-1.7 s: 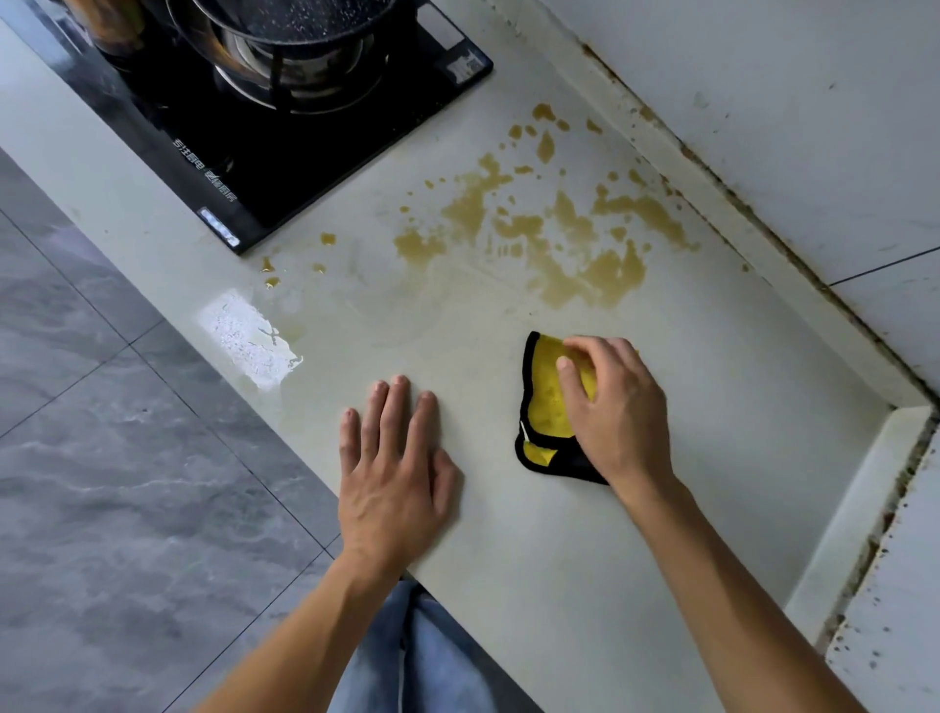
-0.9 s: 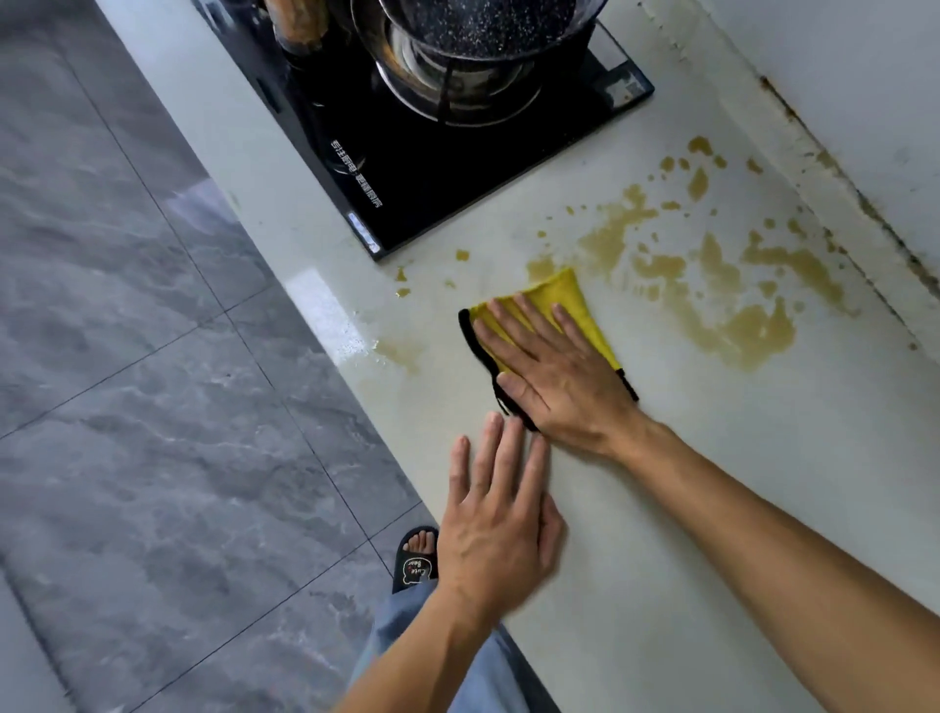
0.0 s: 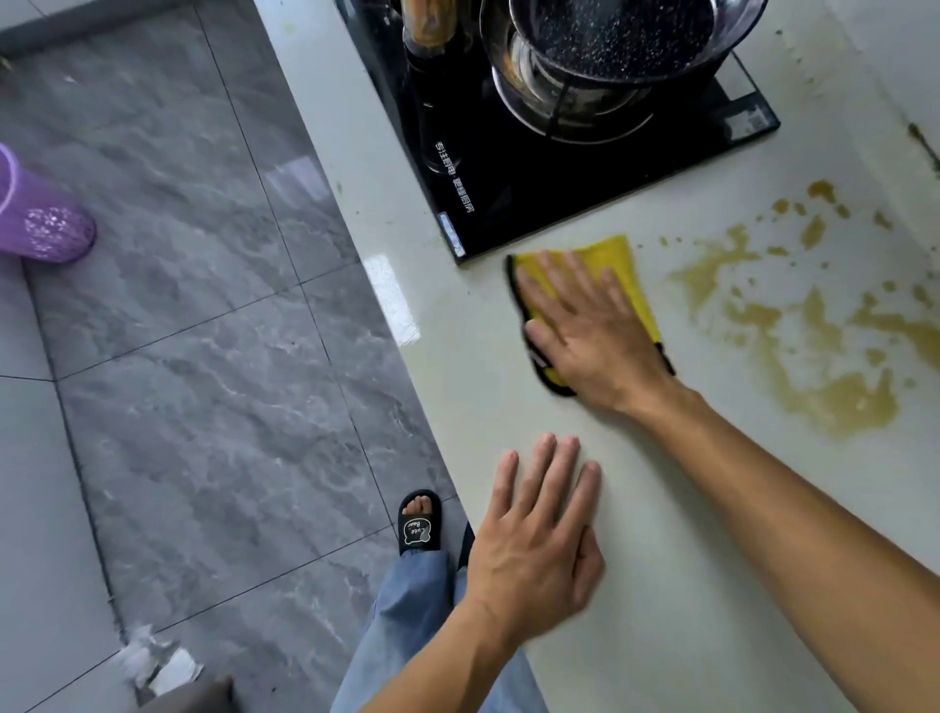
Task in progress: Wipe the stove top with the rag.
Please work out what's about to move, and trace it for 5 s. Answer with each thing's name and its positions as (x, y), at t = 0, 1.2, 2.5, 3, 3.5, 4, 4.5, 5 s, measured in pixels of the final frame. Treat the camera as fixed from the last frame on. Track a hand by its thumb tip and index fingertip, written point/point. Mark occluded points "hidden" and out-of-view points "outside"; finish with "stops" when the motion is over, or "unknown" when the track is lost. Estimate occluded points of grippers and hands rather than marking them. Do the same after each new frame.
yellow rag with black trim: (585, 312) (729, 321) (786, 407) (740, 357) (915, 395) outside outside (927, 376)
left hand: (580, 529)/(582, 463) (586, 468)/(592, 411) (617, 383)/(628, 328) (618, 383)/(625, 329) (622, 386)/(629, 329) (615, 390)/(632, 330) (612, 389)/(630, 330) (620, 388)/(628, 331)
right hand: (530, 325)/(522, 269) (679, 297)/(705, 254) (732, 385)/(758, 338) (688, 337)/(715, 291) (888, 349)/(936, 329) outside outside (892, 333)/outside

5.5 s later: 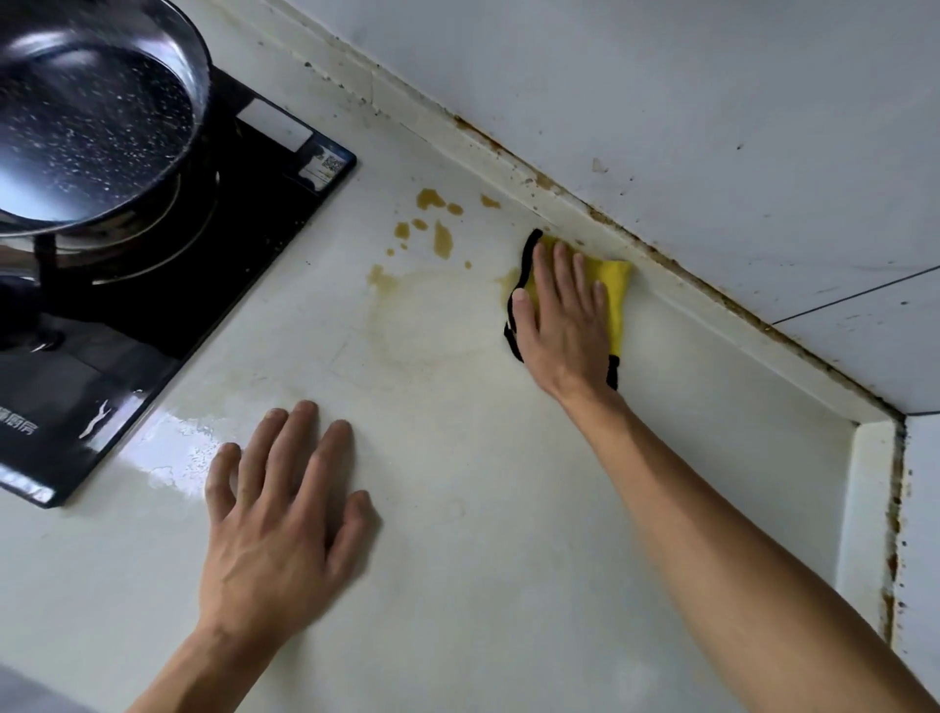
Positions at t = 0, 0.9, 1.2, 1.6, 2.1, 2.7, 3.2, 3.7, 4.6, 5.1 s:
yellow rag with black trim: (567, 306) (564, 374) (642, 300) (564, 338) (613, 347) (558, 296) (463, 271) (396, 262) (425, 408) outside
left hand: (352, 499)/(332, 431) (348, 497)/(328, 431) (350, 496)/(329, 430) (350, 496)/(329, 430) (351, 496)/(329, 430) (351, 496)/(329, 430) (351, 494)/(329, 430) (351, 493)/(327, 430) (341, 498)/(325, 440) outside
right hand: (525, 294)/(548, 248) (537, 316)/(560, 316) (638, 242)/(673, 245) (503, 391)/(528, 368) (581, 328)/(602, 288) (517, 296)/(548, 247) (427, 307)/(435, 236) (359, 304)/(363, 233) (386, 429)/(372, 401) outside

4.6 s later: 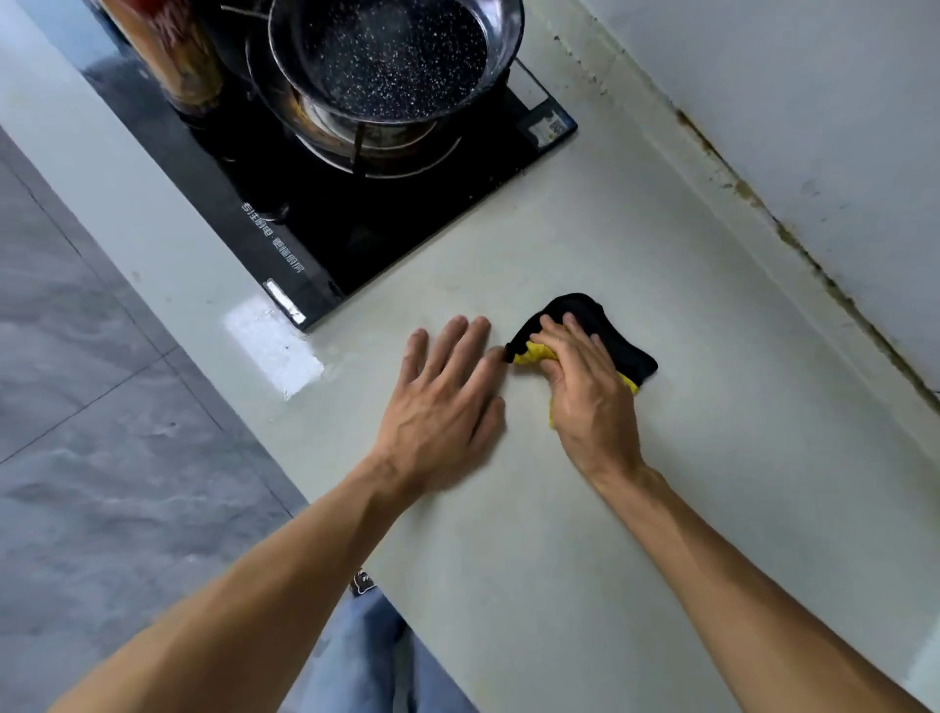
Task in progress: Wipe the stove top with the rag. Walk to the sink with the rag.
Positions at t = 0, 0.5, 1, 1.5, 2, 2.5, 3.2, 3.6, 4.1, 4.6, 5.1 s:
yellow rag with black trim: (582, 353) (490, 604) outside (233, 632) (185, 548) (18, 347) outside outside outside outside outside
left hand: (492, 402)/(489, 352) (306, 651)/(325, 627) outside outside outside outside outside outside outside outside outside
right hand: (543, 359)/(536, 334) (504, 576)/(494, 588) (450, 695)/outside (203, 636)/(209, 622) (163, 549)/(179, 539) (3, 342)/(15, 345) outside outside outside outside outside

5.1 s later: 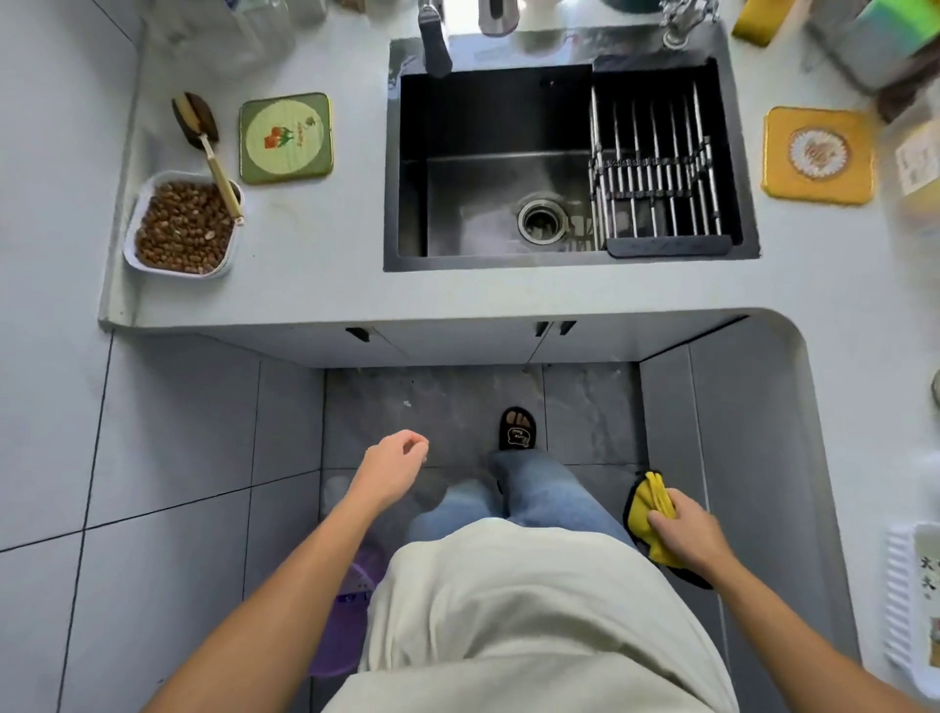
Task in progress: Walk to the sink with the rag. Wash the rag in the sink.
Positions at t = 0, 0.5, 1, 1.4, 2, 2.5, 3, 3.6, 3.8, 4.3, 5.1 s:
yellow rag with black trim: (656, 523) (560, 323) (571, 288) (519, 168) (501, 109) (499, 155) (498, 160) (496, 166) (499, 161) (503, 163) (509, 157)
left hand: (420, 445)/(430, 450) (377, 460)/(386, 469) (397, 230)/(406, 232) (429, 24)/(417, 13) (439, 57)/(442, 47) (490, 133)/(497, 164) (517, 98)/(518, 141) (477, 131)/(480, 153) (480, 125)/(484, 146) (472, 129)/(476, 164) (486, 125)/(488, 130)
right hand: (655, 520)/(656, 522) (566, 324)/(569, 328) (575, 287)/(576, 282) (531, 146)/(516, 157) (511, 102)/(496, 80) (506, 129)/(485, 117) (511, 139)/(492, 145) (496, 136)/(483, 143) (508, 135)/(494, 138) (540, 113)/(520, 139) (524, 133)/(502, 153)

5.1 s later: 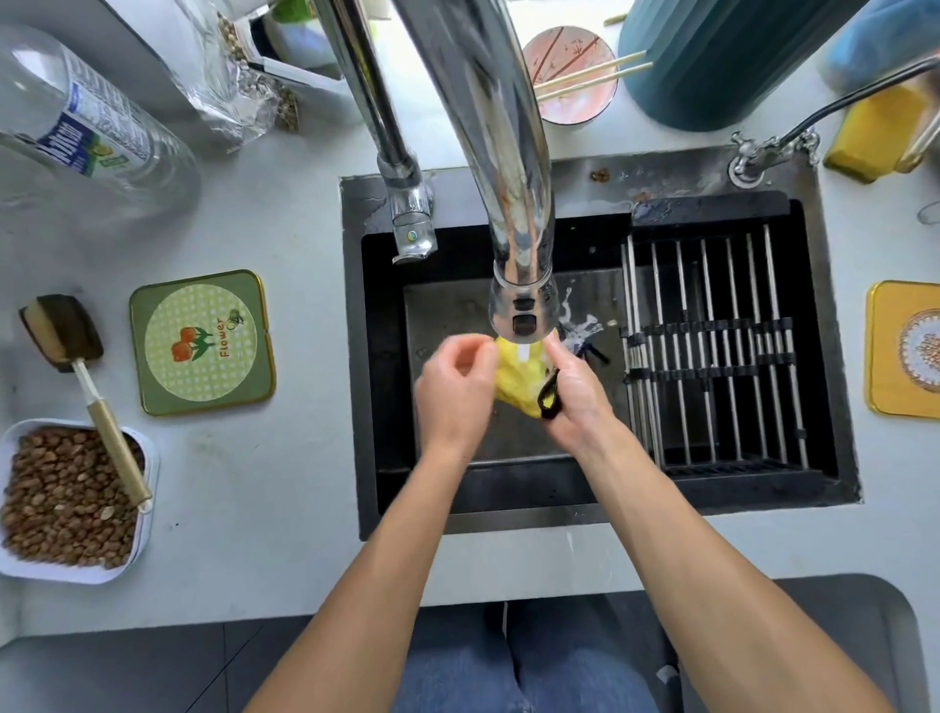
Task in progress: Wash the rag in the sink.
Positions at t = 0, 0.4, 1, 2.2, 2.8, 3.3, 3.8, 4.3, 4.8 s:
yellow rag with black trim: (526, 375) (515, 375) hidden (519, 374) (520, 372) (516, 385) (531, 356) (524, 367) (522, 352)
left hand: (493, 346)/(495, 344) (479, 324)/(483, 353) (529, 331)/(537, 363) (478, 337)/(504, 353) (478, 336)/(502, 343) (498, 349)/(508, 378) (453, 377)/(480, 392) (499, 387)/(498, 355) (507, 353)/(510, 357)
right hand: (543, 331)/(512, 344) (545, 328)/(529, 352) (520, 325)/(511, 332) (557, 300)/(528, 330) (562, 305)/(538, 344) (523, 340)/(482, 363) (547, 342)/(549, 330) (553, 370)/(521, 334) (544, 338)/(526, 339)

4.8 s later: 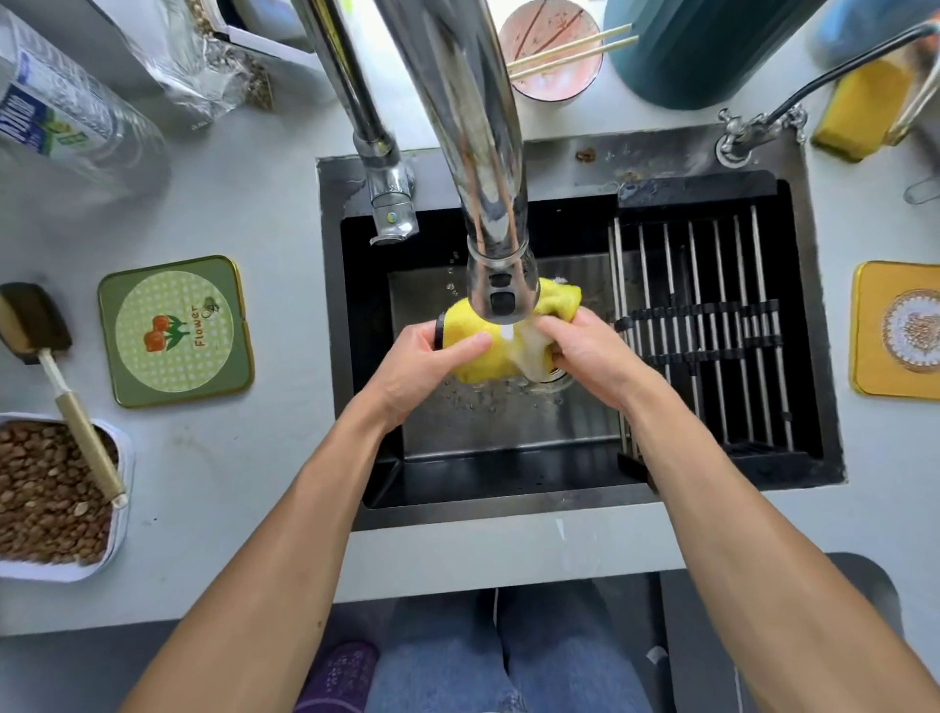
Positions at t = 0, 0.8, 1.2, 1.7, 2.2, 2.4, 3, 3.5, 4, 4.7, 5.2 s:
yellow rag with black trim: (507, 337) (491, 353) (497, 349) (502, 355) (502, 380) (517, 339) (490, 372) (495, 363) (489, 372) (510, 360) (509, 353)
left hand: (491, 338)/(494, 342) (448, 380)/(453, 327) (460, 366)/(454, 363) (475, 318)/(492, 313) (474, 325)/(473, 368) (527, 313)/(528, 350) (457, 319)/(468, 345) (461, 323)/(471, 350) (445, 318)/(460, 361) (457, 302)/(486, 329) (554, 391)/(567, 374)
right hand: (529, 322)/(511, 324) (521, 373)/(520, 326) (527, 358)/(538, 345) (550, 288)/(513, 296) (534, 313)/(512, 338) (517, 322)/(498, 345) (476, 328)/(464, 340) (493, 312)/(477, 327) (498, 313)/(484, 327) (551, 302)/(536, 334) (528, 321)/(501, 343)

